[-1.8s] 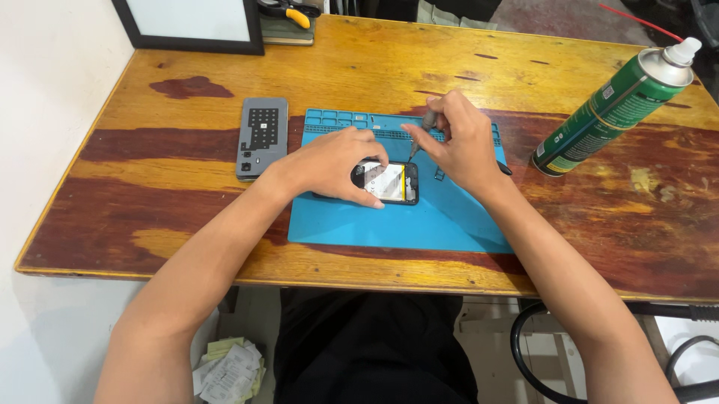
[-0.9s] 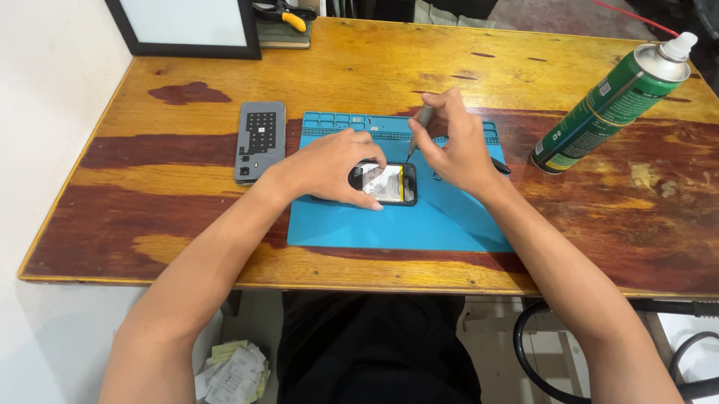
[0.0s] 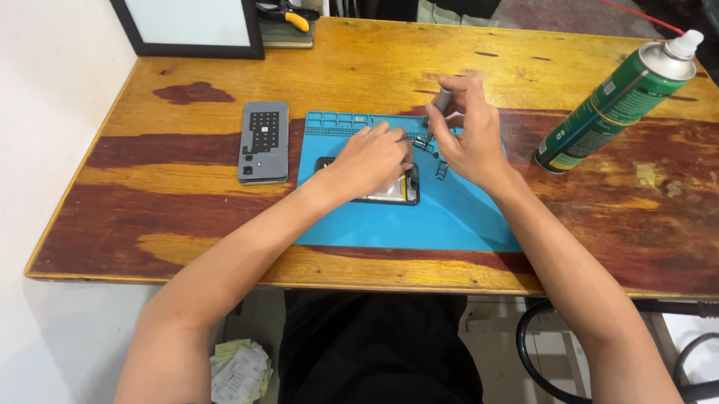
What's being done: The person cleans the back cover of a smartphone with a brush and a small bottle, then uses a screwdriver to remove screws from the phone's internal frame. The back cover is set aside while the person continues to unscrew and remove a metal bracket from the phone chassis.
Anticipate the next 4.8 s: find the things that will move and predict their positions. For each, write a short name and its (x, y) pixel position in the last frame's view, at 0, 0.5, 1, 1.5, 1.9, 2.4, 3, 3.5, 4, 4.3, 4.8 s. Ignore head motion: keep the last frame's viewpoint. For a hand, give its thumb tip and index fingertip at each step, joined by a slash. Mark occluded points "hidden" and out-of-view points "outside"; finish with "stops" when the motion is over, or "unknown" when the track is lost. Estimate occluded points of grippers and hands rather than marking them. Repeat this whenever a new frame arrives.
grey precision screwdriver: (436, 116) (432, 121) (424, 129) (420, 134) (416, 132) (422, 132) (424, 135) (426, 139) stops
left hand: (406, 169)/(402, 162) (396, 160)/(397, 153) (368, 151)/(371, 146) (371, 145)/(370, 144) (371, 146)/(372, 145) (379, 147)/(372, 144) (419, 158)/(423, 136) (411, 129)/(405, 142) (396, 115)/(404, 145) (399, 115)/(417, 129) (391, 106)/(397, 141)
right hand: (430, 108)/(443, 82) (425, 112)/(438, 85) (417, 121)/(431, 97) (410, 132)/(430, 112) (414, 143)/(424, 110) (426, 136)/(434, 106) (436, 116)/(437, 110) (435, 117)/(441, 114) (425, 122)/(431, 115) stops

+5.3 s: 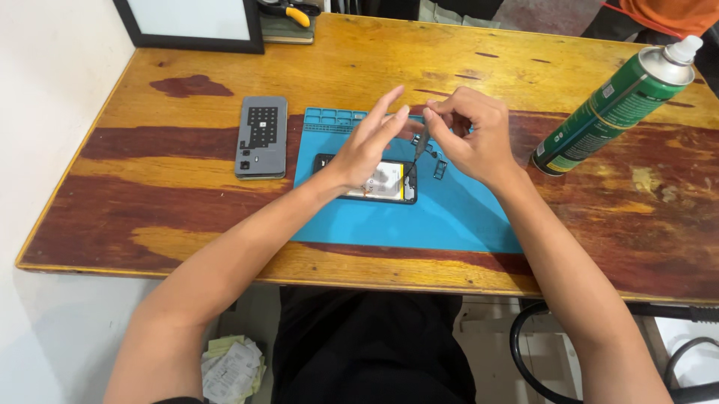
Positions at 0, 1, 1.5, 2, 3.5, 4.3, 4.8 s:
left hand: (400, 113)/(404, 89) (400, 122)/(423, 133) (392, 101)/(408, 145) (408, 124)/(420, 129) (407, 175)/(418, 134) (389, 116)/(407, 129) (401, 128)/(415, 143)
right hand: (428, 113)/(434, 115) (427, 113)/(434, 115) (429, 113)/(438, 116) (426, 118)/(433, 117) (414, 130)/(420, 120) (422, 126)/(426, 123) (422, 126)/(426, 124)

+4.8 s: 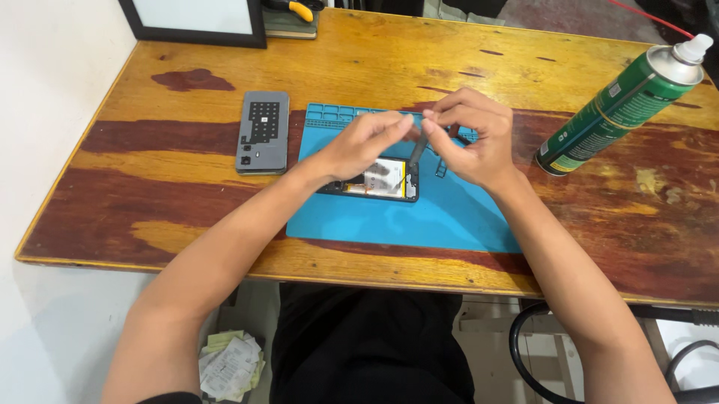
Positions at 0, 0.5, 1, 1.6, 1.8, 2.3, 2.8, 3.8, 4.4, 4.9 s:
left hand: (405, 123)/(418, 139) (399, 99)/(404, 105) (401, 108)/(414, 126) (414, 155)/(424, 143) (418, 150)/(422, 143) (419, 143)/(409, 146) (401, 112)/(413, 128) (408, 123)/(396, 152) (406, 121)/(398, 151) (392, 107)/(411, 155)
right hand: (426, 122)/(430, 120) (425, 122)/(427, 117) (412, 128)/(426, 120) (430, 126)/(412, 99) (427, 123)/(413, 91) (425, 122)/(435, 128) (418, 130)/(429, 127) (421, 131)/(427, 121) (418, 133)/(435, 128) (427, 123)/(438, 137)

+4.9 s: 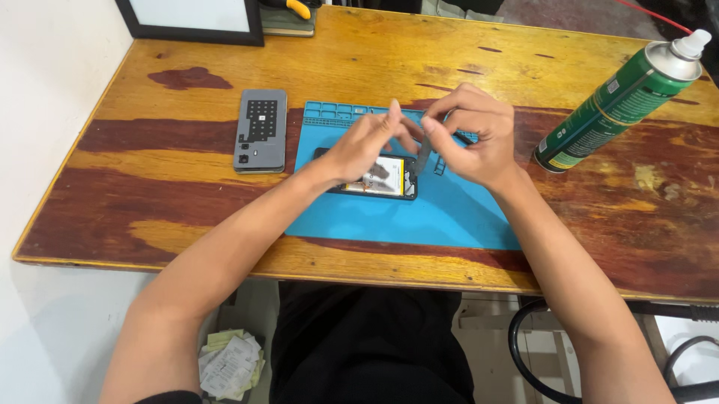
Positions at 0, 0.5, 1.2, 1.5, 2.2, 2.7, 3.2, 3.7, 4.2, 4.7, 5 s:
grey precision screwdriver: (425, 148) (425, 151) (430, 151) (432, 148) (430, 148) (429, 149) (427, 149) (428, 148) (426, 149) (416, 146) (411, 154)
left hand: (393, 108)/(411, 155) (401, 107)/(420, 144) (393, 107)/(401, 158) (398, 114)/(428, 141) (391, 102)/(415, 118) (385, 95)/(406, 136) (388, 98)/(389, 151) (387, 91)/(387, 157) (392, 99)/(419, 145) (367, 79)/(394, 132) (370, 82)/(398, 133)
right hand: (428, 124)/(438, 137) (423, 130)/(440, 143) (432, 117)/(452, 134) (435, 116)/(454, 134) (434, 117)/(448, 131) (434, 117)/(445, 132) (432, 120)/(444, 132) (432, 118)/(445, 131) (431, 121)/(442, 132) (409, 142)/(413, 116) (405, 153)/(413, 129)

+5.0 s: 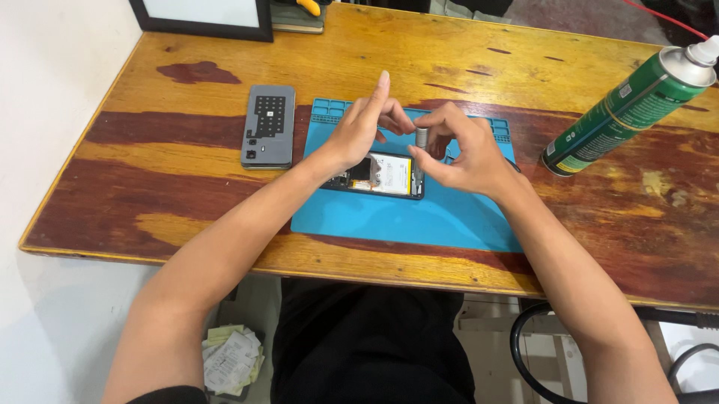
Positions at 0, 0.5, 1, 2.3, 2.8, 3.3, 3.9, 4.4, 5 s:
left hand: (381, 79)/(407, 131) (381, 79)/(407, 133) (382, 79)/(407, 134) (409, 107)/(414, 156) (400, 99)/(398, 150) (403, 119)/(429, 144) (397, 101)/(423, 145) (408, 108)/(403, 160) (412, 114)/(417, 158)
right hand: (414, 152)/(422, 127) (415, 150)/(425, 126) (413, 152)/(426, 136) (433, 133)/(447, 151) (431, 137)/(446, 153) (433, 133)/(446, 149) (429, 136)/(442, 149) (431, 129)/(446, 147) (433, 131)/(446, 147)

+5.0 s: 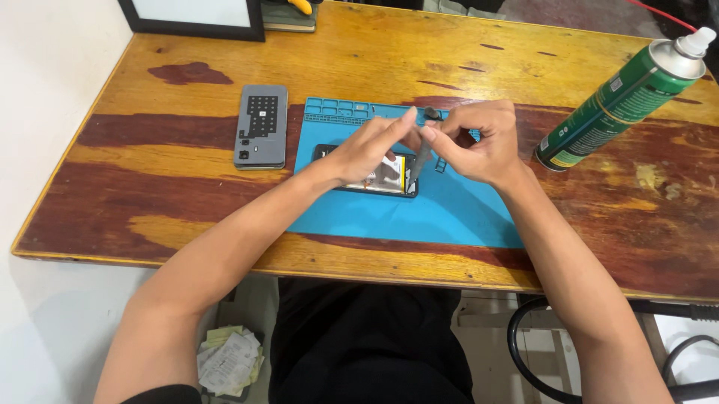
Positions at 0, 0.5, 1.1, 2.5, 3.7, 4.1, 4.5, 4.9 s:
grey precision screwdriver: (421, 156) (420, 159) (427, 155) (421, 157) (418, 160) (439, 158) (424, 162) (425, 160)
left hand: (406, 111)/(412, 155) (400, 98)/(423, 135) (401, 98)/(401, 150) (399, 99)/(407, 148) (401, 98)/(407, 146) (409, 112)/(438, 146) (408, 111)/(434, 150) (416, 119)/(434, 155)
right hand: (427, 127)/(440, 143) (426, 129)/(441, 145) (422, 135)/(435, 128) (411, 144)/(440, 144) (408, 138)/(433, 153) (440, 111)/(473, 147) (422, 123)/(459, 156) (425, 123)/(457, 152)

